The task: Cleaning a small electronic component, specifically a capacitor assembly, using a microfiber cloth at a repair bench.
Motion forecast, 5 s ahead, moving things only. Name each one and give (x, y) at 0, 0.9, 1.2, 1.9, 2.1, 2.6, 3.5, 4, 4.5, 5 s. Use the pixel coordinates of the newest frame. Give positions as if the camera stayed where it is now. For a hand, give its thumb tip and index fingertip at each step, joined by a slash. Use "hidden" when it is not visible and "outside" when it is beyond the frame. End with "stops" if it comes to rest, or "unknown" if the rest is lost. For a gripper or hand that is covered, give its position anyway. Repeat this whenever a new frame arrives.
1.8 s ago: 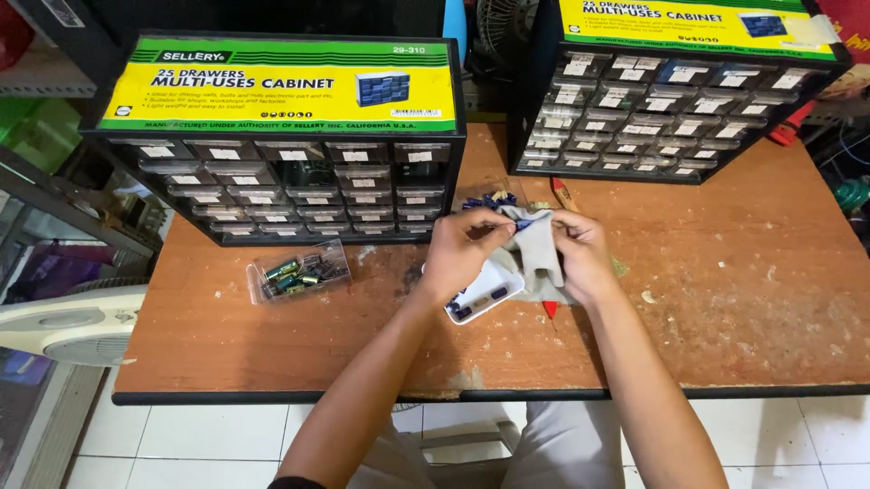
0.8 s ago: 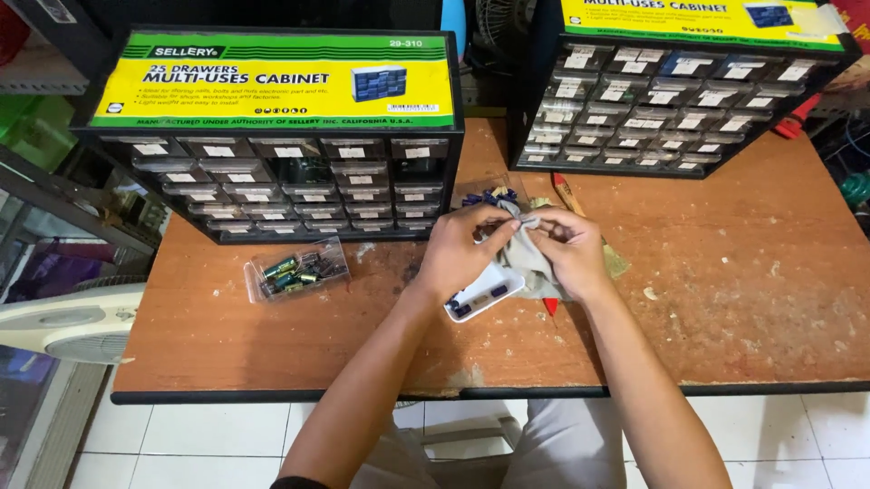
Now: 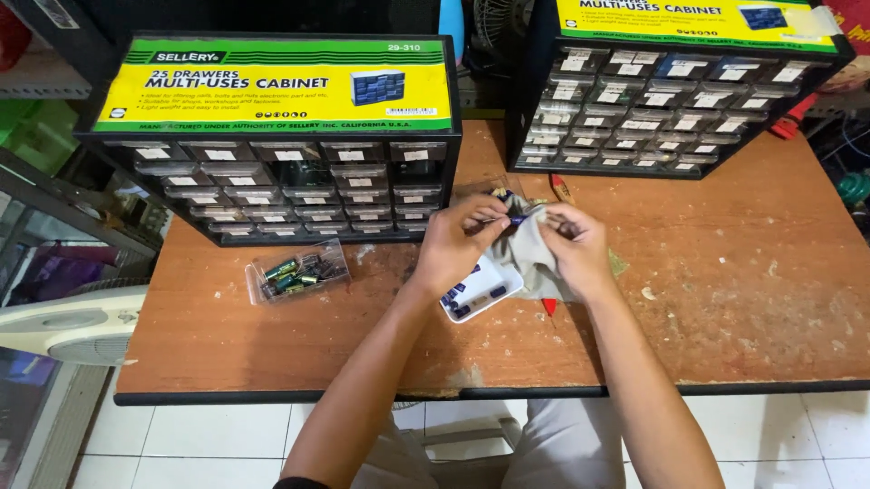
left hand: (506, 221)/(506, 207) (509, 223)/(509, 209) (508, 222)/(507, 212) (505, 219)/(502, 206) (508, 223)/(507, 212) (512, 221)/(505, 213) (512, 219)/(516, 208) (520, 231)/(517, 219) (518, 222)/(515, 212) (515, 224)/(517, 208)
right hand: (536, 228)/(538, 214) (524, 230)/(526, 218) (522, 231)/(527, 217) (530, 230)/(535, 215) (524, 235)/(529, 219) (535, 230)/(534, 227) (522, 233)/(517, 222) (528, 231)/(523, 228) (522, 230)/(524, 213) (531, 221)/(529, 209)

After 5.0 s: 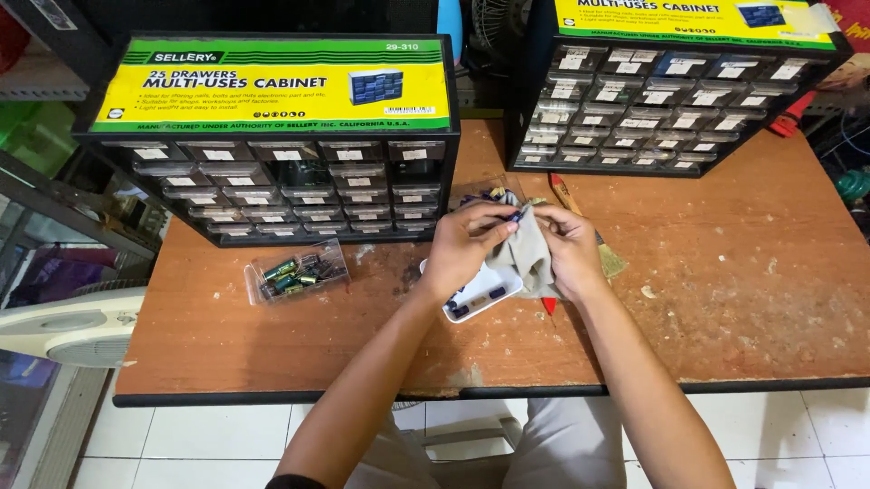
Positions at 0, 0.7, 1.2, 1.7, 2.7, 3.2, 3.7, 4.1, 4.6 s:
small blue capacitor: (517, 216) (507, 220) (501, 210) (498, 201) (514, 218) (512, 221) (510, 224) (514, 223) (519, 223)
left hand: (515, 223)/(516, 207) (506, 221)/(509, 208) (506, 213)/(510, 201) (508, 211)/(508, 192) (507, 222)/(506, 212) (508, 222)/(509, 214) (503, 228)/(500, 216) stops

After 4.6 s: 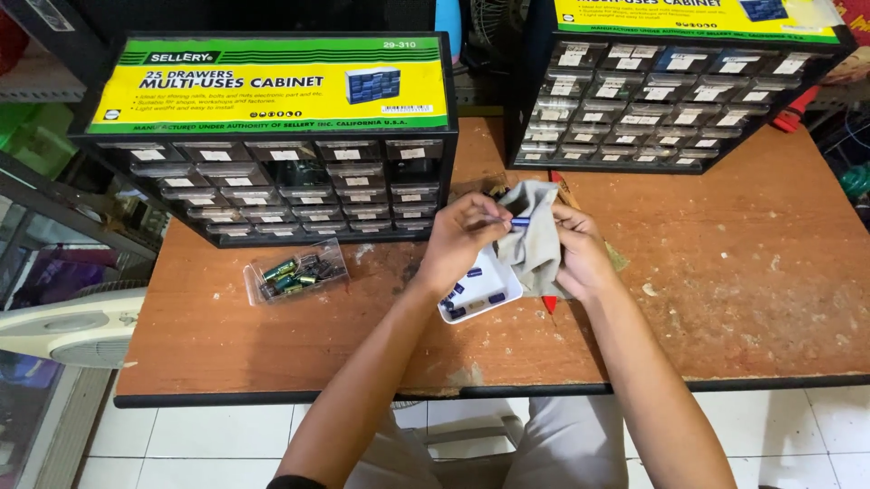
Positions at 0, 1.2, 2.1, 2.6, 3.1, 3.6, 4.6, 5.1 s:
left hand: (509, 227)/(500, 217) (512, 229)/(513, 211) (509, 222)/(507, 198) (512, 214)/(515, 201) (512, 230)/(516, 215) (508, 224)/(509, 206) (507, 218)/(496, 200) (510, 224)/(509, 206)

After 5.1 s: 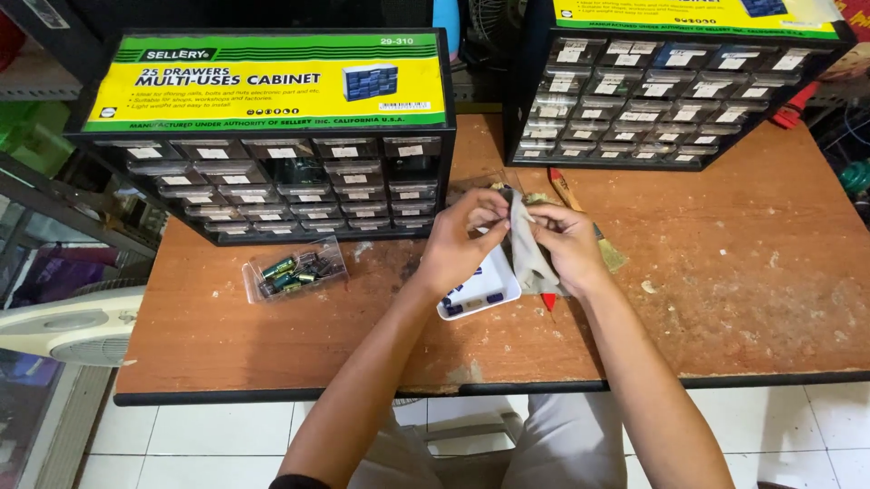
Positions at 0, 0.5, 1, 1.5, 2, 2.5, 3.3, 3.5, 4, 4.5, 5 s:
grey microfiber cloth: (527, 246) (527, 241) (543, 229) (556, 229) (550, 229) (546, 229) (544, 229) (545, 230) (526, 237) stops
small blue capacitor: (513, 215) (512, 213) (511, 211) (492, 202) hidden hidden hidden hidden hidden hidden hidden
bunch of blue capacitors with taped leads: hidden hidden hidden hidden hidden hidden (492, 256) (497, 250) (500, 219) (501, 220) (487, 208)
left hand: (508, 222)/(507, 203) (511, 225)/(519, 206) (507, 218)/(508, 207) (477, 213)/(486, 200) (462, 292)/(463, 273) (488, 292)/(484, 276) (491, 267)/(486, 254) (508, 259)/(501, 243) (500, 218)/(506, 211) (493, 214)/(496, 208) (475, 202)/(483, 199)
right hand: (519, 224)/(520, 208) (526, 228)/(532, 211) (554, 198)/(557, 188) (603, 187)/(606, 182) (578, 192)/(584, 185) (568, 194)/(570, 185) (567, 196)/(571, 187) (564, 196)/(569, 186) (518, 233)/(519, 205) (511, 237)/(509, 205) (537, 223)/(534, 194)

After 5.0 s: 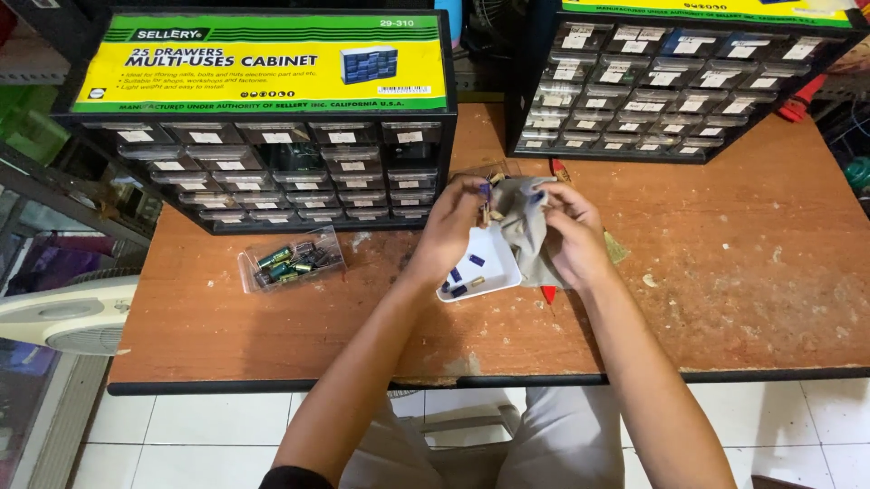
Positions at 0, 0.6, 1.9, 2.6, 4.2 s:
bunch of blue capacitors with taped leads: (488, 200) (518, 205) (513, 207) (515, 206) (520, 198)
left hand: (476, 193)/(484, 190) (491, 198)/(494, 214) (504, 214)/(508, 205) (505, 209)/(502, 225) (482, 252)/(470, 257)
right hand: (538, 216)/(536, 186) (526, 215)/(540, 197) (521, 221)/(517, 201) (527, 214)/(532, 198) (536, 207)/(534, 195)

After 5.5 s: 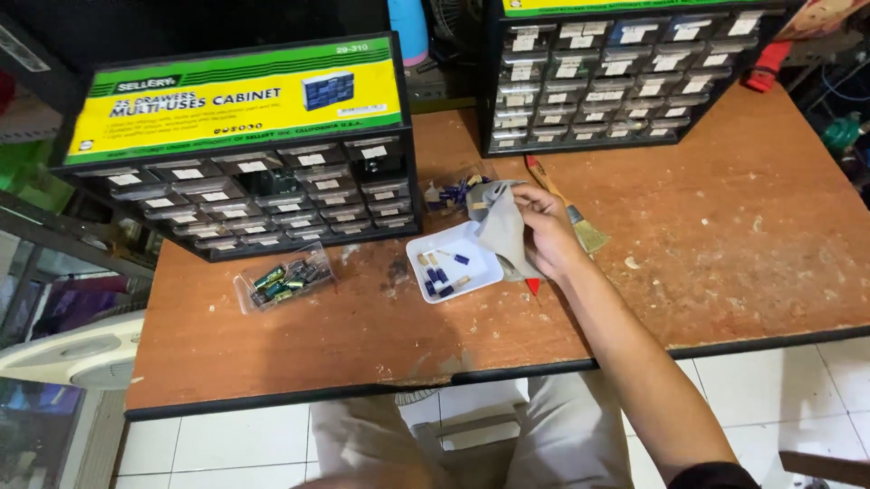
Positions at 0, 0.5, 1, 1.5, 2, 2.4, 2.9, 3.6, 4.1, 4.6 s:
right hand: (504, 208)/(500, 193) (505, 208)/(505, 197) (502, 212)/(499, 198) (496, 214)/(492, 200) (502, 216)/(493, 199) (500, 218)/(492, 200) (496, 215)/(490, 198) (498, 211)/(493, 197) (498, 204)/(495, 193) (488, 217)/(486, 200)

